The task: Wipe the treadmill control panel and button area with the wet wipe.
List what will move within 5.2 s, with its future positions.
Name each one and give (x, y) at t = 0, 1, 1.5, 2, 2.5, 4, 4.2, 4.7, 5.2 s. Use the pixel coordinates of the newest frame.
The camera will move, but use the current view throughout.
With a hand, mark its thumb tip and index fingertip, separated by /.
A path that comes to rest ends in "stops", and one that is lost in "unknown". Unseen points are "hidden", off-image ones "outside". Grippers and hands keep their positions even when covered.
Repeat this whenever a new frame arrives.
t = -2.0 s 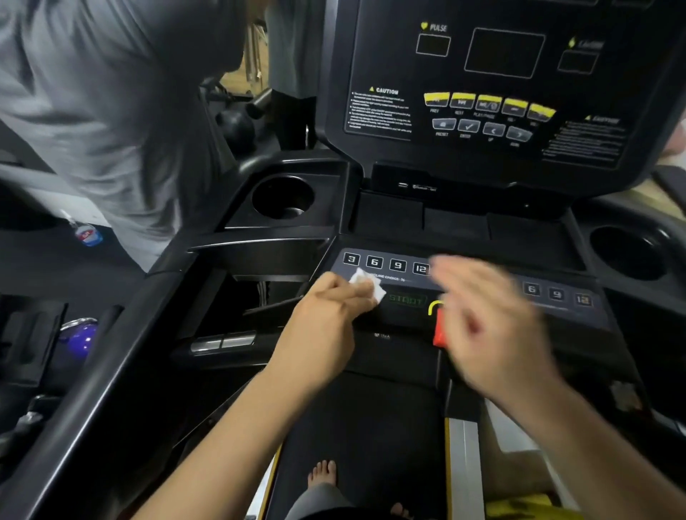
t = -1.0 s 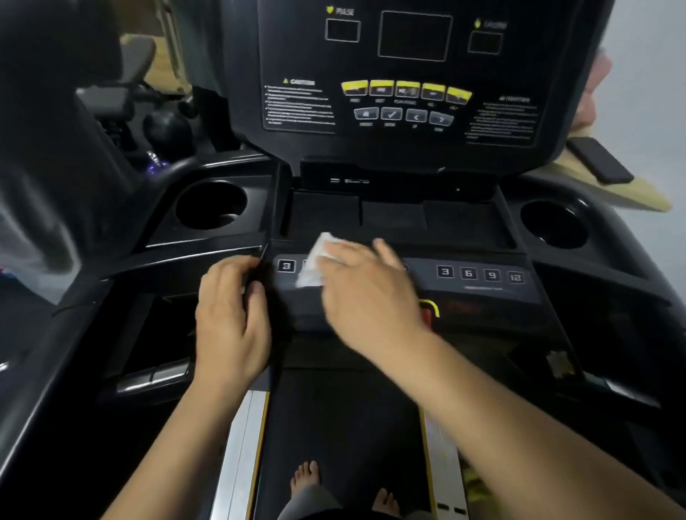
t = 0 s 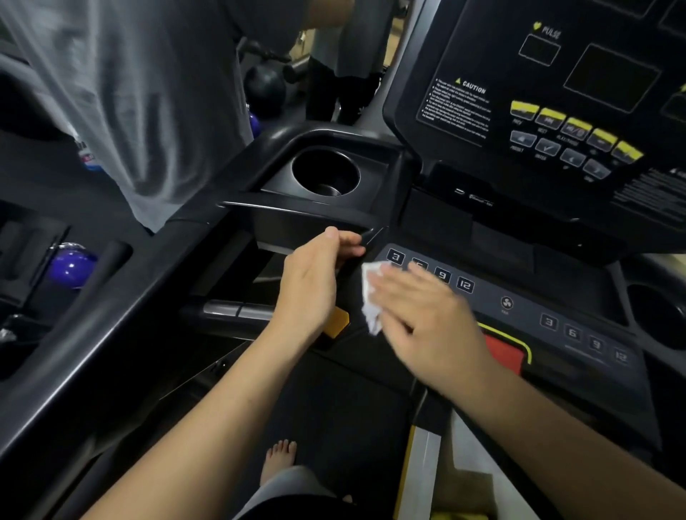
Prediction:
white wet wipe: (373, 295) (343, 305) (413, 319) (463, 312) (501, 345) (520, 335) (535, 353) (553, 350) (559, 335)
left hand: (328, 230)/(363, 239) (334, 241)/(362, 247) (389, 279)/(379, 249) (413, 295)/(382, 246) (414, 296)/(381, 246) (409, 290)/(382, 250) (438, 331)/(427, 292) (483, 366)/(489, 341) (487, 368)/(487, 332)
right hand: (391, 311)/(374, 295) (368, 328)/(348, 316) (432, 331)/(407, 320) (498, 320)/(478, 307) (517, 364)/(502, 349) (526, 361)/(512, 355) (553, 371)/(544, 356) (562, 373)/(557, 352) (559, 351)/(546, 333)

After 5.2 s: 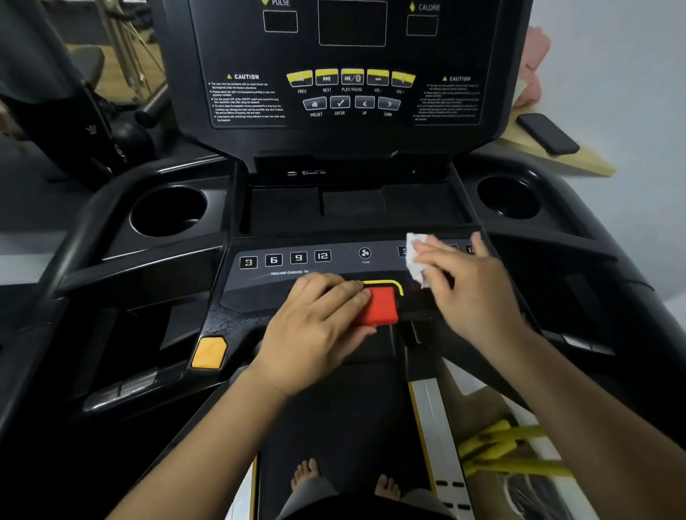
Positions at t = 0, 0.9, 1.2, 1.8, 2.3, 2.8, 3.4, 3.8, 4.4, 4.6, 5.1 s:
white wet wipe: (417, 258) (438, 280) (485, 278) (499, 267) (525, 310) (509, 258) (479, 305) (472, 246) (447, 186) (455, 201) (406, 238)
left hand: (370, 318)/(358, 287) (403, 322)/(396, 272) (449, 315)/(420, 255) (446, 316)/(418, 260) (477, 335)/(471, 261) (481, 328)/(474, 264) (451, 318)/(452, 259) (432, 288)/(399, 246) (421, 279)/(404, 231) (413, 272)/(398, 229) (400, 259)/(393, 240)
right hand: (423, 271)/(408, 262) (446, 299)/(434, 283) (494, 298)/(484, 287) (506, 271)/(498, 275) (532, 317)/(525, 284) (498, 295)/(504, 267) (499, 329)/(484, 307) (479, 258)/(471, 242) (449, 184)/(445, 196) (461, 200)/(456, 210) (412, 252)/(406, 251)

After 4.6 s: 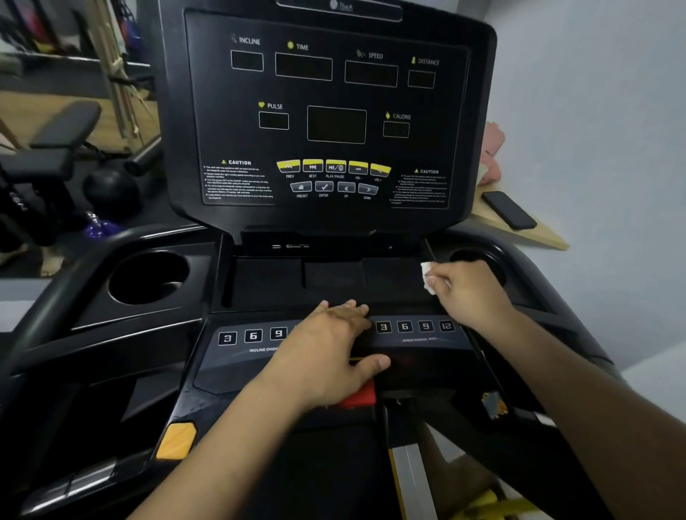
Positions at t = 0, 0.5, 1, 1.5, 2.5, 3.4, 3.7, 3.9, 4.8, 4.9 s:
white wet wipe: (429, 277) (385, 315) (243, 274) (250, 252) (382, 254) (395, 249) (390, 263) (386, 260) (368, 249) (372, 240)
left hand: (390, 353)/(376, 306) (378, 340)/(372, 318) (233, 271)/(235, 267) (230, 247)/(225, 253) (375, 253)/(381, 235) (395, 234)/(413, 236) (389, 243)/(397, 223) (390, 235)/(392, 216) (375, 226)/(365, 247) (362, 220)/(375, 241)
right hand: (435, 277)/(430, 284) (389, 329)/(383, 328) (249, 271)/(228, 266) (259, 251)/(264, 226) (385, 240)/(381, 236) (398, 245)/(408, 204) (398, 244)/(399, 238) (394, 232)/(390, 226) (390, 197)/(384, 198) (390, 197)/(385, 191)

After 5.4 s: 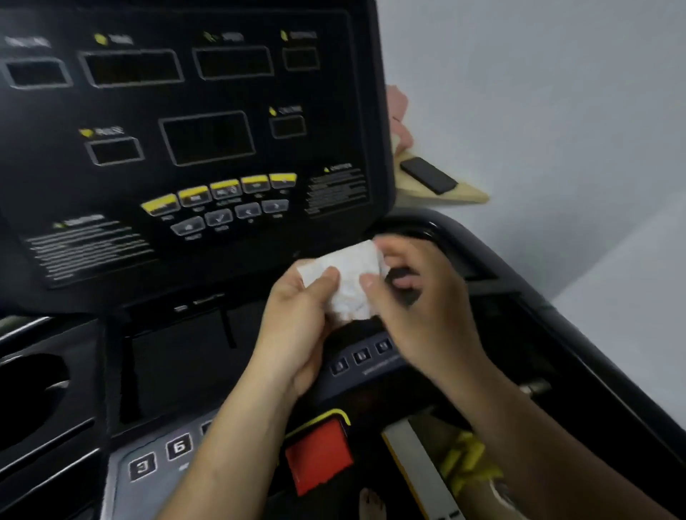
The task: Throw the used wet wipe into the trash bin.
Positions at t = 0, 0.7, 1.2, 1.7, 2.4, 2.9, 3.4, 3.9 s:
white wet wipe: (345, 281) outside hidden hidden outside outside outside outside
left hand: (342, 273)/(353, 268) outside unknown
right hand: (369, 278)/(377, 248) outside unknown

